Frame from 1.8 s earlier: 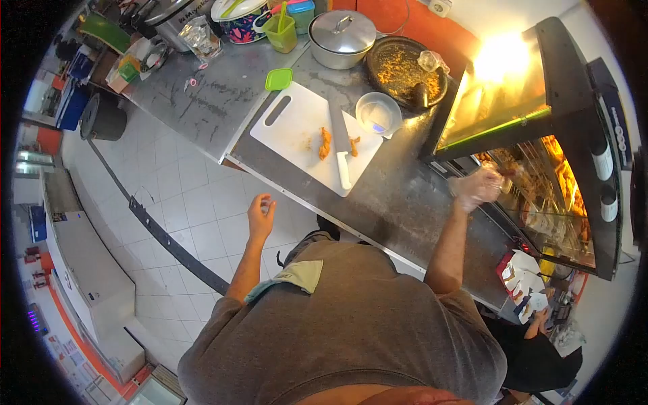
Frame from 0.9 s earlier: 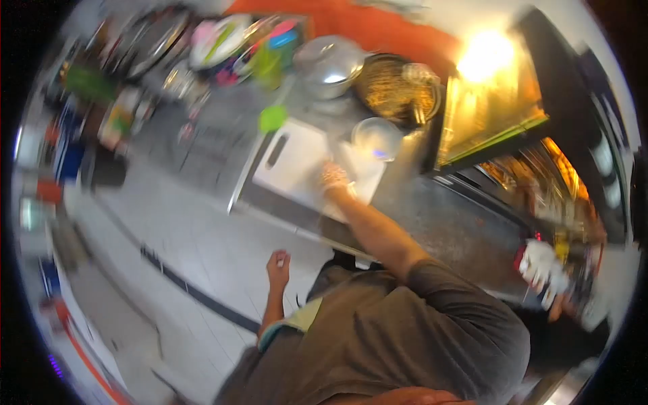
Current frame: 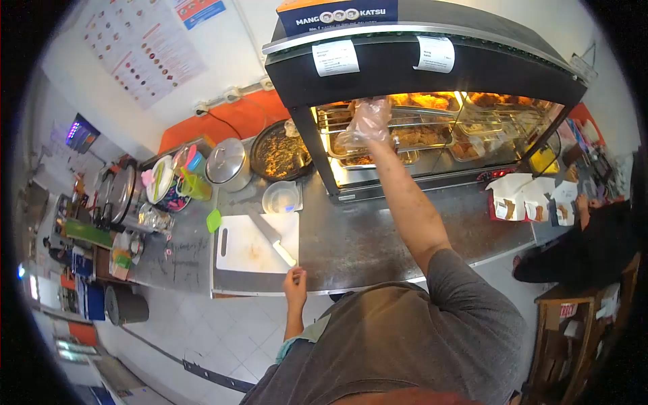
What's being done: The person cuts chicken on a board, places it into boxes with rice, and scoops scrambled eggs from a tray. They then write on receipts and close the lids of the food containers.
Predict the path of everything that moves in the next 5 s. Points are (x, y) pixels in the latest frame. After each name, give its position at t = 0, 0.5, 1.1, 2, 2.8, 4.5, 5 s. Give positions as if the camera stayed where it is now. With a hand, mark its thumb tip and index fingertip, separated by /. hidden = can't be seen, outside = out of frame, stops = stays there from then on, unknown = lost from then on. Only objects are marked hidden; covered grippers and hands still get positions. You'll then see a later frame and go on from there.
white cutting board: (255, 244) (255, 244) (255, 244) (255, 244) (255, 244) (224, 254) (225, 146)
white-handled knife: (271, 237) (271, 237) (271, 237) (271, 237) (271, 237) (296, 205) (208, 157)
green plastic lid: (214, 221) (214, 221) (214, 221) (191, 184) (196, 191) (189, 188) (189, 188)
sliding glass door: (501, 127) (501, 127) (447, 135) (418, 140) hidden (393, 133) (393, 133)
left hand: (304, 272)/(299, 268) (315, 293)/(310, 290) (222, 258)/(216, 258) (183, 187)/(185, 190) (186, 187)/(185, 191) (195, 292)/(199, 290) (208, 162)/(208, 158)
right hand: (348, 102)/(356, 90) (362, 105)/(363, 95) (391, 145)/(406, 142) (351, 165)/(360, 159) (325, 198)/(332, 193) (307, 231)/(313, 225) (240, 173)/(245, 166)

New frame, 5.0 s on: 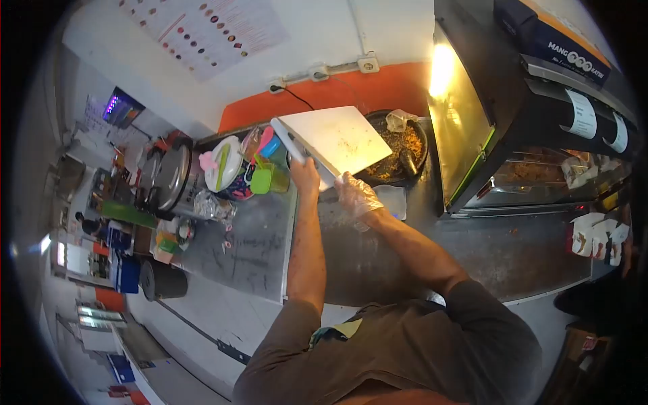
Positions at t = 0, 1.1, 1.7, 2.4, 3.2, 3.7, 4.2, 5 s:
white cutting board: (336, 142) (389, 114) (467, 168) (467, 168) (467, 168) hidden hidden hidden
white-handled knife: (309, 152) (392, 158) (392, 158) (392, 158) (392, 158) hidden hidden hidden
left hand: (308, 158)/(305, 152) (335, 97)/(338, 100) (446, 211)/(438, 179) (413, 252)/(419, 238) (424, 219)/(424, 210) (458, 337)/(457, 330) (567, 252)/(558, 250) (556, 240)/(551, 235)
right hand: (352, 178)/(359, 170) (395, 235)/(398, 226) (500, 283)/(504, 280) (438, 224)/(443, 218) (425, 380)/(424, 383) (470, 396)/(454, 393) (518, 363)/(517, 358) (615, 273)/(617, 272)

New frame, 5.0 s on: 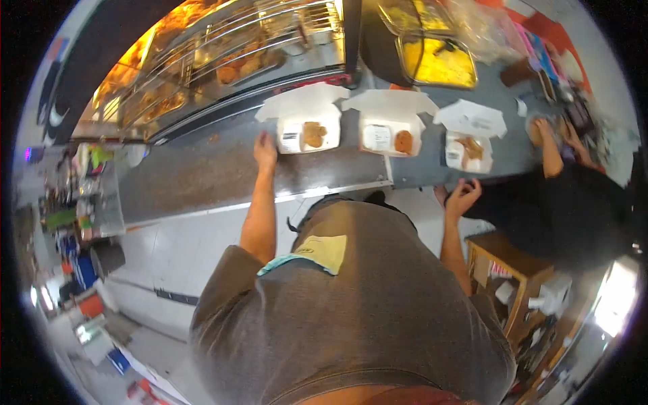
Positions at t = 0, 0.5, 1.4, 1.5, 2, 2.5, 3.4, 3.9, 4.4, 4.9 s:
paper receipt: (291, 139) (291, 139) (296, 138) (291, 136) (279, 164) (286, 164) stops
left hand: (264, 133)/(260, 129) (240, 45)/(206, 58) (286, 141)/(282, 138) (281, 139)/(278, 138) (270, 162)/(269, 163) (283, 167)/(277, 157) (294, 182)/(278, 158) (321, 207)/(304, 209) (355, 215)/(356, 218) (327, 282)/(323, 278)
right hand: (463, 182)/(473, 181) (440, 145)/(447, 139) (409, 152)/(410, 150) (406, 153)/(407, 150) (404, 164)/(403, 163) (348, 176)/(345, 168) (357, 124)/(352, 117) (510, 38)/(510, 35) (478, 66)/(476, 70) (359, 185)/(356, 172)

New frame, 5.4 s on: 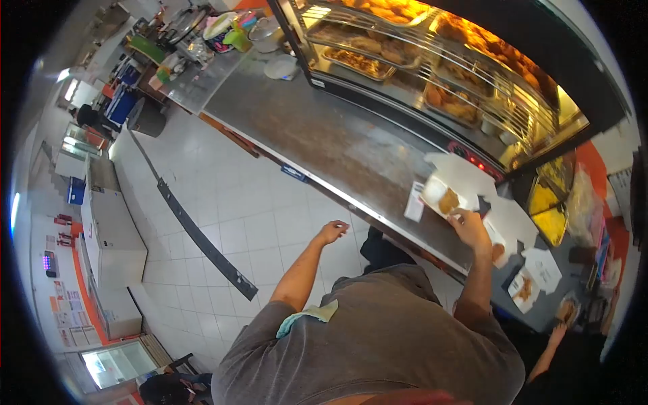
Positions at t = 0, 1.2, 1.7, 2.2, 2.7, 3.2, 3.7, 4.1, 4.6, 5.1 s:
fried chicken piece: (449, 200) (449, 200) (449, 200) (449, 200) (449, 200) (449, 200) (452, 197) (459, 203) (449, 244) (371, 174)
sliding glass door: (364, 40) (364, 40) (364, 40) (364, 40) (364, 40) (364, 40) (364, 40) (364, 40) (354, 35) (392, 38)
left hand: (348, 228)/(345, 227) (289, 29)/(289, 29) (250, 64)/(252, 64) (305, 139)/(307, 137) (368, 219)/(371, 218) (369, 225)/(371, 225) (372, 200)/(384, 196) (337, 132)/(337, 120) (332, 45)/(312, 33) (335, 53)/(327, 35)
right hand: (449, 217)/(454, 213) (278, 129)/(286, 129) (256, 71)/(263, 66) (335, 131)/(334, 128) (400, 206)/(405, 199) (410, 187)/(428, 182) (445, 187)/(460, 185) (461, 188)/(460, 193) (457, 245)/(458, 231) (364, 162)/(370, 153)

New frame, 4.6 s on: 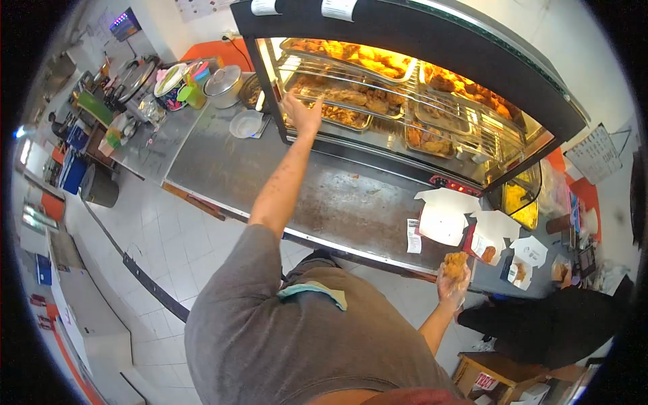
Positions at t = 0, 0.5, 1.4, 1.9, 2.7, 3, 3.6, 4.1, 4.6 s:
fried chicken piece: (455, 265) (380, 228) hidden hidden hidden hidden hidden hidden hidden
metal tray of fried chicken: (346, 94) (346, 94) (336, 98) (334, 117) (309, 139) (302, 138) stops
sliding glass door: (339, 89) (392, 96) (462, 129) stops
left hand: (318, 103)/(296, 90) (326, 113)/(315, 93) (252, 161)/(256, 152) (288, 149)/(297, 143) (277, 193)/(278, 186) (277, 190)/(279, 183) (276, 188)/(278, 180) (276, 189)/(279, 183) (279, 189)/(281, 185)
right hand: (467, 266)/(463, 253) (381, 223)/(381, 212) (335, 103)/(340, 104) (361, 139)/(367, 132) (366, 152)/(381, 149) (293, 116)/(303, 97) (324, 148)/(329, 143) (318, 90)/(340, 82) (325, 92)/(333, 81)

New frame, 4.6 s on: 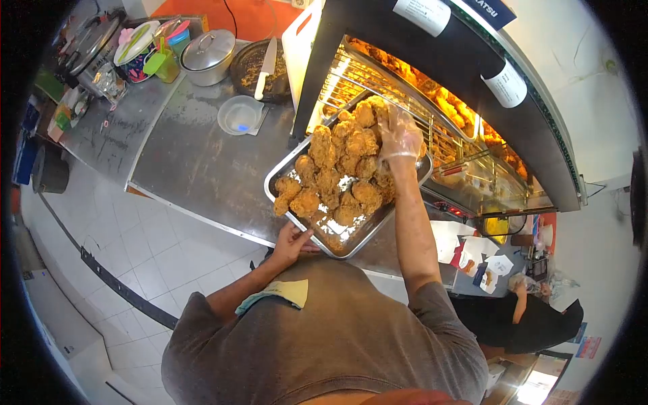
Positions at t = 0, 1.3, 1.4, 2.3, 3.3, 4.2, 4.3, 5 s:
fried chicken piece: (397, 113) (436, 251) stops
metal tray of fried chicken: (346, 174) (368, 179) (372, 175) (380, 123) (386, 118) stops
sliding glass door: (491, 177) (491, 177) (491, 177) (491, 177) (491, 177) (491, 177) (491, 177) (440, 156)
left hand: (311, 231)/(309, 222) (339, 230)/(334, 224) (350, 221)/(344, 214) (312, 162)/(316, 153) (232, 124)/(255, 114) (261, 163)/(256, 153) (302, 184)/(299, 169) (380, 137)/(341, 120)
right hand: (382, 121)/(391, 108) (439, 253)/(440, 251) (429, 253)/(431, 251) (393, 132)/(385, 133) (306, 174)/(313, 163) (349, 184)/(365, 156) (357, 226)/(368, 197) (423, 337)/(416, 345)

